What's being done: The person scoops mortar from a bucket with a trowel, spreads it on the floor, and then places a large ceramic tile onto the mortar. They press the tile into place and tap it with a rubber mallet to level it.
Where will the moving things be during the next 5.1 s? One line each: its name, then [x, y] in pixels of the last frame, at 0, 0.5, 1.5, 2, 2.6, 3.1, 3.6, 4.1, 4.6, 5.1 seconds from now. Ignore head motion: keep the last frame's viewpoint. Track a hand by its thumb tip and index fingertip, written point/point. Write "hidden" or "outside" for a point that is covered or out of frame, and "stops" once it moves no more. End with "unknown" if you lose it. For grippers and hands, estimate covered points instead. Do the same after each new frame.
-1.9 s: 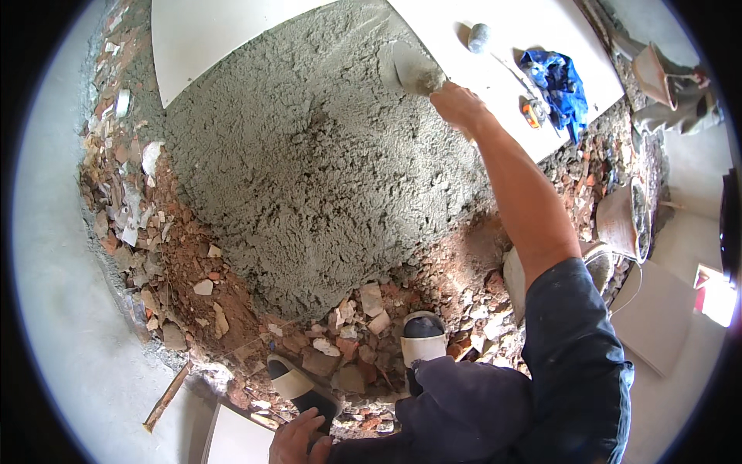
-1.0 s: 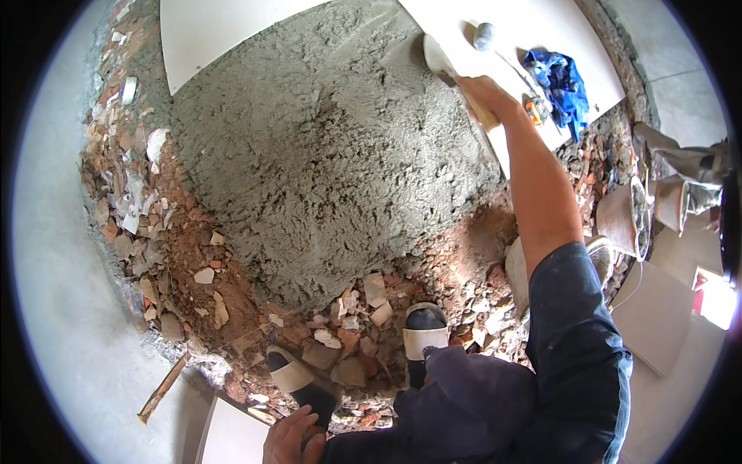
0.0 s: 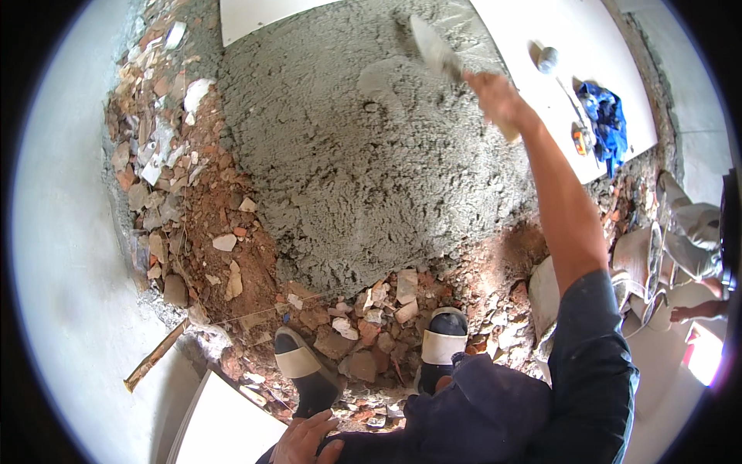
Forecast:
metal trowel with wooden handle: [445, 60] [380, 178] [357, 143] [363, 227] [310, 207] [571, 289] [591, 306] [552, 316] [587, 337] [404, 224]
left hand: [336, 442]/[332, 422] [338, 440]/[332, 418] [351, 458]/[347, 434] [351, 458]/[344, 436] [377, 459]/[374, 434] [364, 376]/[373, 350] [369, 403]/[378, 376] [365, 391]/[376, 365] [194, 244]/[189, 233] [211, 216]/[190, 208]
right hand: [469, 78]/[472, 86] [414, 186]/[431, 177] [376, 154]/[394, 168] [388, 237]/[409, 227] [342, 228]/[354, 223] [591, 340]/[593, 355] [582, 331]/[587, 328] [544, 341]/[540, 344] [569, 377]/[568, 377] [458, 294]/[457, 302]

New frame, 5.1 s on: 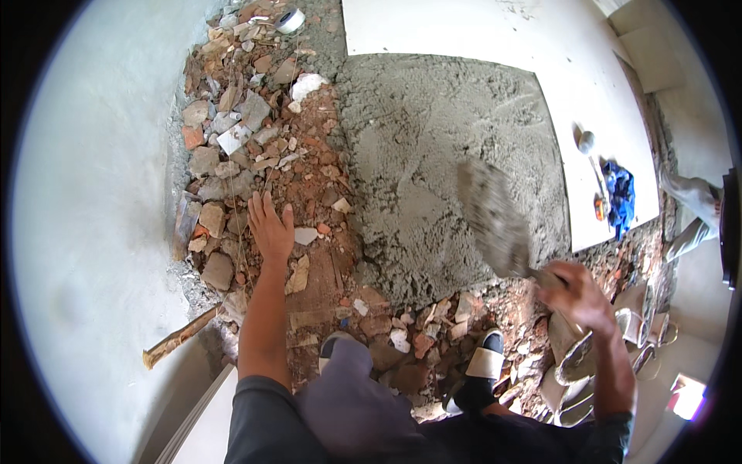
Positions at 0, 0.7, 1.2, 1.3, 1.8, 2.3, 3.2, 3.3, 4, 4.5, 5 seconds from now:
metal trowel with wooden handle: [508, 241] [402, 97] [399, 67] [394, 74] [382, 77] [411, 78] [401, 150] [409, 195] [416, 292] [433, 290] [428, 182]
right hand: [538, 294]/[541, 297] [428, 104]/[446, 108] [409, 63]/[432, 74] [409, 76]/[429, 85] [397, 74]/[418, 81] [424, 77]/[444, 88] [423, 152]/[458, 155] [427, 192]/[459, 196] [436, 296]/[459, 297] [461, 304]/[473, 296] [451, 197]/[464, 207]

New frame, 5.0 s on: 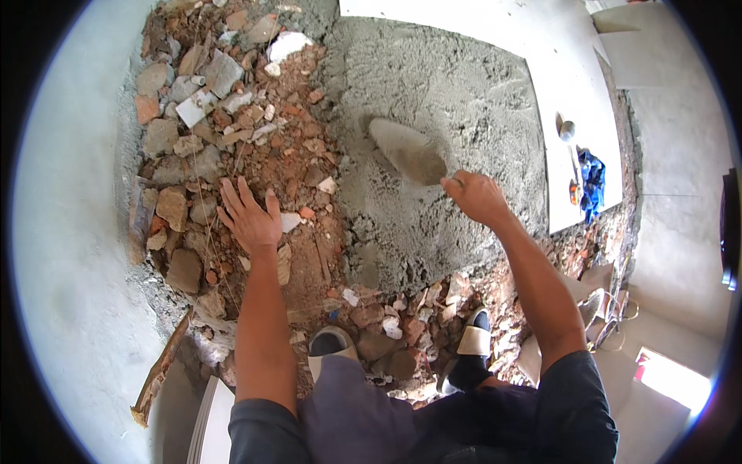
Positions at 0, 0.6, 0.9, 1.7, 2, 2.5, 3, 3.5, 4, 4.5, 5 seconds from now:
metal trowel with wooden handle: [423, 161] [423, 191] [420, 244] [473, 238] [528, 243] [531, 203] [476, 211] [420, 20] [474, 36] [555, 79] [551, 84]
left hand: [267, 192]/[239, 178] [263, 190]/[234, 176] [261, 189]/[232, 176] [282, 260]/[272, 247] [314, 296]/[307, 283] [330, 301]/[322, 290] [297, 262]/[290, 253] [260, 352]/[259, 344] [316, 415]/[312, 413] [354, 366]/[346, 367] [354, 368]/[345, 366]
right hand: [449, 178]/[460, 190] [444, 215]/[453, 228] [447, 278]/[454, 281] [481, 272]/[486, 267] [527, 254]/[517, 260] [532, 255]/[527, 248] [485, 255]/[498, 251] [442, 47]/[449, 49] [485, 53]/[490, 48] [555, 92]/[560, 91] [542, 97]/[546, 105]

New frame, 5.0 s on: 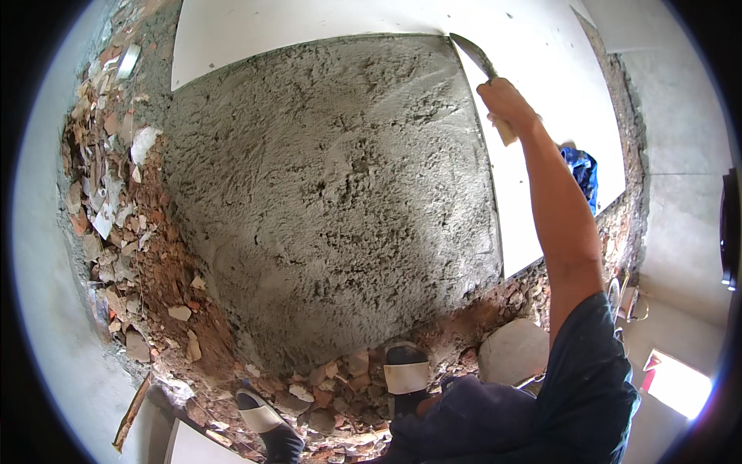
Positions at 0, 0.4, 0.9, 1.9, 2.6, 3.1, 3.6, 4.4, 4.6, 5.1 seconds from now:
metal trowel with wooden handle: [486, 67] [472, 73] [504, 256] [552, 395] [521, 408] stops
left hand: [286, 417]/[281, 414] [290, 425]/[284, 420] [250, 415]/[242, 407] [170, 380]/[166, 374] [140, 437]/[140, 406] outside unknown
right hand: [477, 90]/[488, 99] [465, 102]/[467, 109] [491, 286]/[499, 287] [532, 421]/[535, 415] unknown

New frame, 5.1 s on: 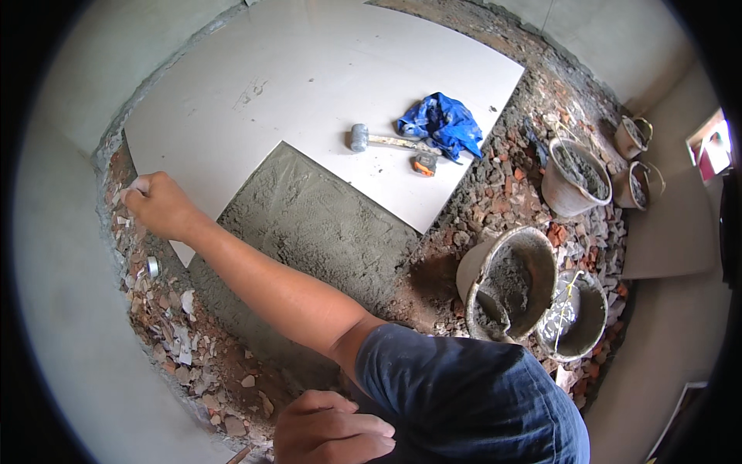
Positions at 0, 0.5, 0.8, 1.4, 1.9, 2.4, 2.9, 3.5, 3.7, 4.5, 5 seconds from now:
left hand: outside/[383, 448] [239, 443]/[238, 407] [192, 451]/[180, 419] outside unknown
right hand: [127, 197]/[140, 212] [122, 230]/[130, 241] outside/[170, 448] outside outside outside outside outside outside outside outside

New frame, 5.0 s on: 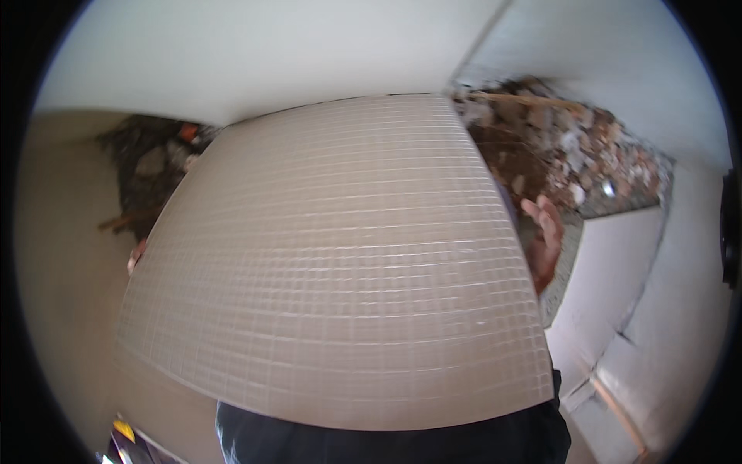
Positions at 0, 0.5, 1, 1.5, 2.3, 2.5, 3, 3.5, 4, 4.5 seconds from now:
large white ceramic tile: [342, 253] [314, 251] [312, 247] [292, 104] [690, 257] [689, 322] [627, 392] [607, 403] [607, 349] [588, 294]
left hand: [133, 267]/[133, 255] [140, 272]/[141, 263] [147, 268]/[142, 249] [102, 216]/[110, 179] unknown
right hand: [496, 249]/[541, 214] [502, 251]/[513, 226] [504, 251]/[512, 227] [510, 116]/[521, 99] unknown

